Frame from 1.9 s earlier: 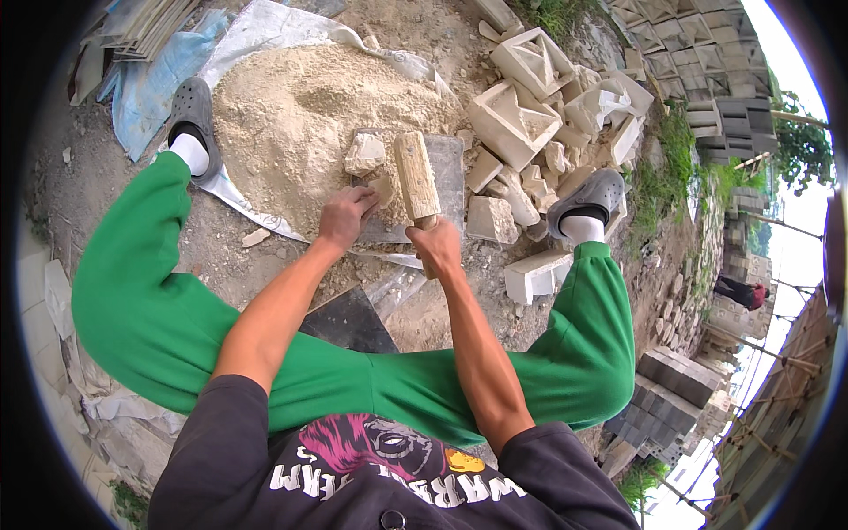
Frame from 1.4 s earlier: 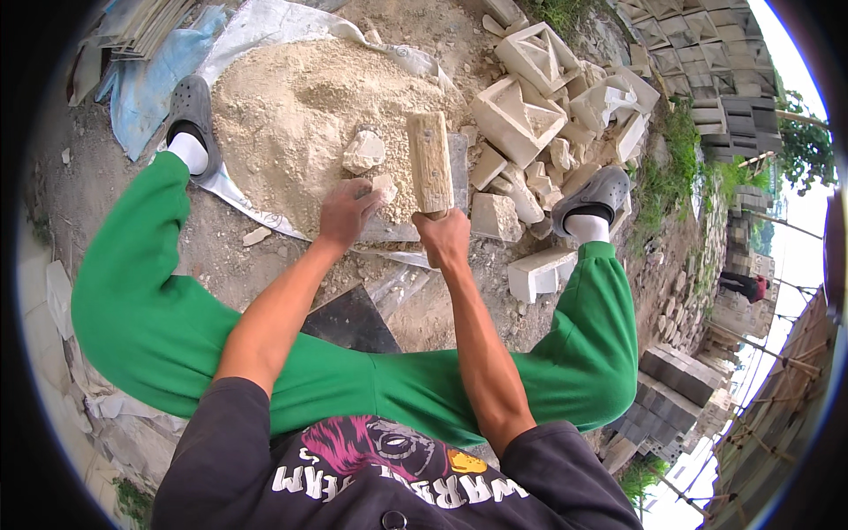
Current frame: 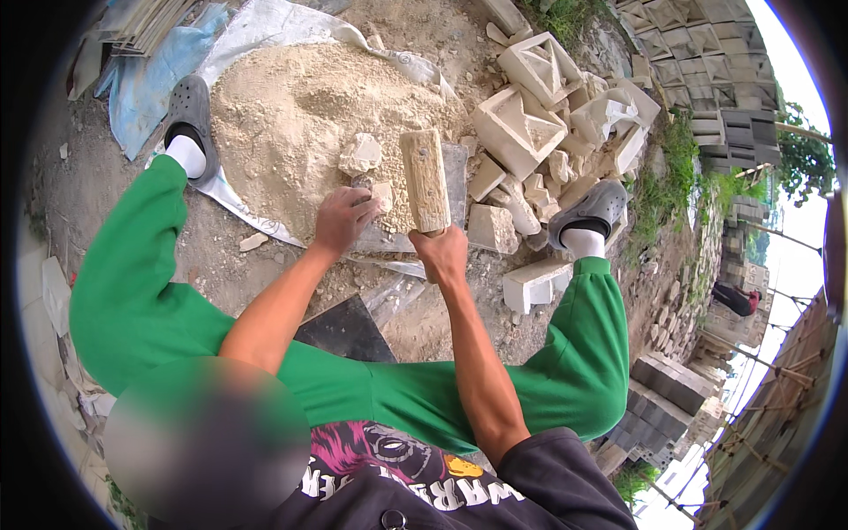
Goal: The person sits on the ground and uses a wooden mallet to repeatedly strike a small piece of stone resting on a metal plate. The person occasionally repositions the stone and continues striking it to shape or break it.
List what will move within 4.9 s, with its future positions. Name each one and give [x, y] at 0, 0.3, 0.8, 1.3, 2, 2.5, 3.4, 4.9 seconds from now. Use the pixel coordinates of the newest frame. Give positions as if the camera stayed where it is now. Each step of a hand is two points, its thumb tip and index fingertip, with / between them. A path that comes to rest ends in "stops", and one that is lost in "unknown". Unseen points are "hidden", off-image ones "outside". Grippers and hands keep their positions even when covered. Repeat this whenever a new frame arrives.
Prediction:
wooden mallet: [427, 188] [413, 210] [411, 212] [413, 198] [435, 163] [423, 187] [404, 198] [440, 181]
right hand: [412, 234]/[424, 236] [403, 254]/[412, 256] [402, 253]/[410, 256] [404, 245]/[412, 250] [422, 218]/[432, 223] [409, 234]/[414, 239] [395, 238]/[404, 242] [407, 219]/[416, 219]

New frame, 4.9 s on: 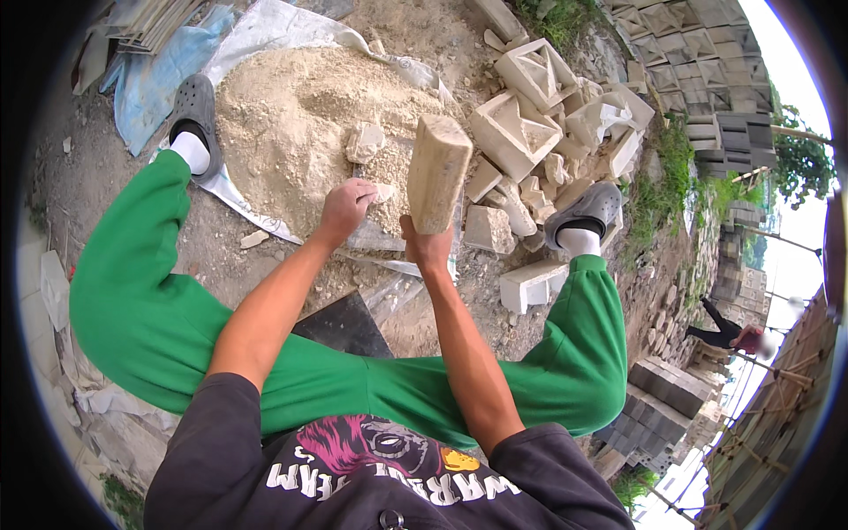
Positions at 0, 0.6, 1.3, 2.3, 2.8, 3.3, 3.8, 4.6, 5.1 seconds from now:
wooden mallet: [436, 180] [406, 188] [416, 178] [408, 185] [409, 193] [466, 156] [482, 220] [481, 204] [482, 203]
small beige stone piece: [382, 193] [377, 194] [376, 194] [373, 192] [374, 194] [371, 192] [328, 183] stops
larger whitish stone chunk: [364, 143] [364, 143] [364, 143] [364, 143] [364, 143] [364, 143] [364, 143] [330, 146] [307, 165]
left hand: [370, 196]/[372, 191] [369, 197]/[370, 190] [365, 194]/[366, 188] [366, 191]/[366, 186] [367, 193]/[363, 183] [373, 201]/[358, 184] [334, 187]/[316, 170] [337, 161]/[316, 125] [344, 203]/[326, 196]
right hand: [404, 217]/[412, 217] [397, 226]/[404, 232] [400, 224]/[406, 228] [398, 233]/[404, 236] [396, 239]/[400, 243] [452, 209]/[458, 215] [531, 238]/[533, 222] [525, 239]/[527, 222] [521, 237]/[530, 223]

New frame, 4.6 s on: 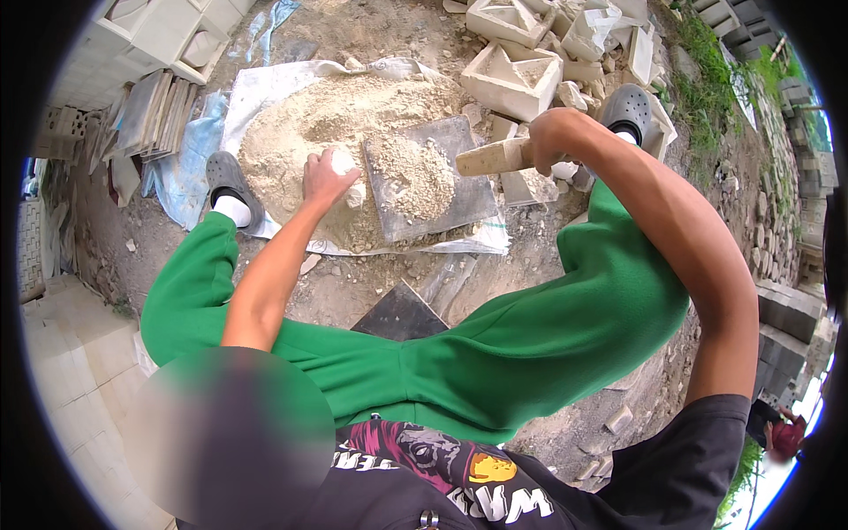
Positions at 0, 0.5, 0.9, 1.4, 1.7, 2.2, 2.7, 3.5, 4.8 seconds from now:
wooden mallet: [493, 158] [495, 156] [514, 149] [550, 133] [547, 143] [550, 145] [547, 145] [542, 152] [424, 167]
square gray metal plate: [427, 179] [427, 179] [432, 179] [433, 156] [433, 131] [437, 151] [432, 179] stops
small beige stone piece: [355, 193] [355, 193] [355, 193] [355, 193] [355, 193] [355, 193] [355, 193] [355, 177] [402, 184]
larger whitish stone chunk: [341, 162] [326, 187] stops
left hand: [358, 172]/[330, 149] [378, 206]/[362, 206] [375, 204]/[396, 220] [363, 165]/[378, 172] [362, 138]/[380, 140] [374, 163]/[389, 171] [383, 217]/[383, 227] [369, 198]/[362, 181] [401, 187]/[399, 185]
right hand: [551, 177]/[552, 159] [548, 176]/[556, 159] [562, 171]/[579, 160] [593, 163]/[602, 155] [592, 172]/[601, 164] [594, 170]/[611, 167] [593, 173]/[606, 165] [589, 176]/[602, 166] [431, 212]/[444, 211]

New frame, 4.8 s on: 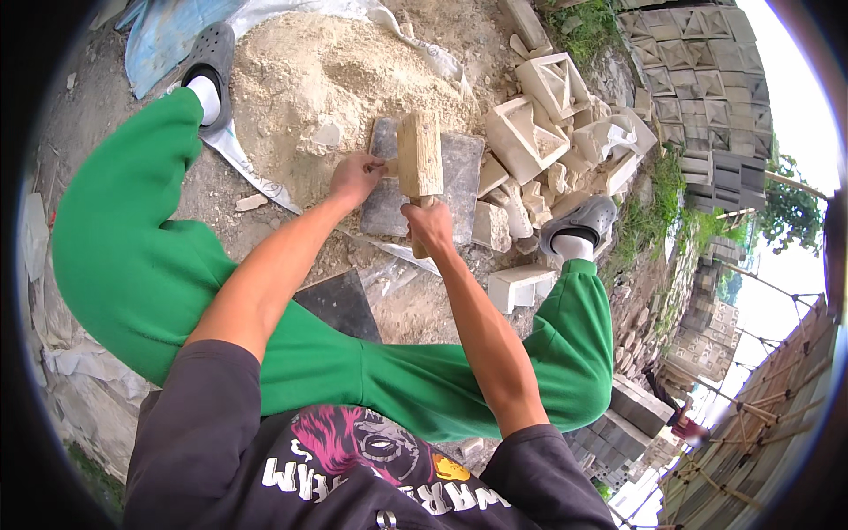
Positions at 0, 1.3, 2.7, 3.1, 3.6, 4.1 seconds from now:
left hand: [385, 169]/[381, 165] [386, 163]/[380, 159] [368, 188]/[372, 177] [364, 207]/[363, 184] [379, 178]/[374, 154] [380, 161]/[348, 158]
right hand: [406, 208]/[414, 212] [409, 211]/[409, 217] [405, 197]/[411, 201] [401, 199]/[406, 202] [389, 203]/[396, 209] [385, 213]/[401, 214]

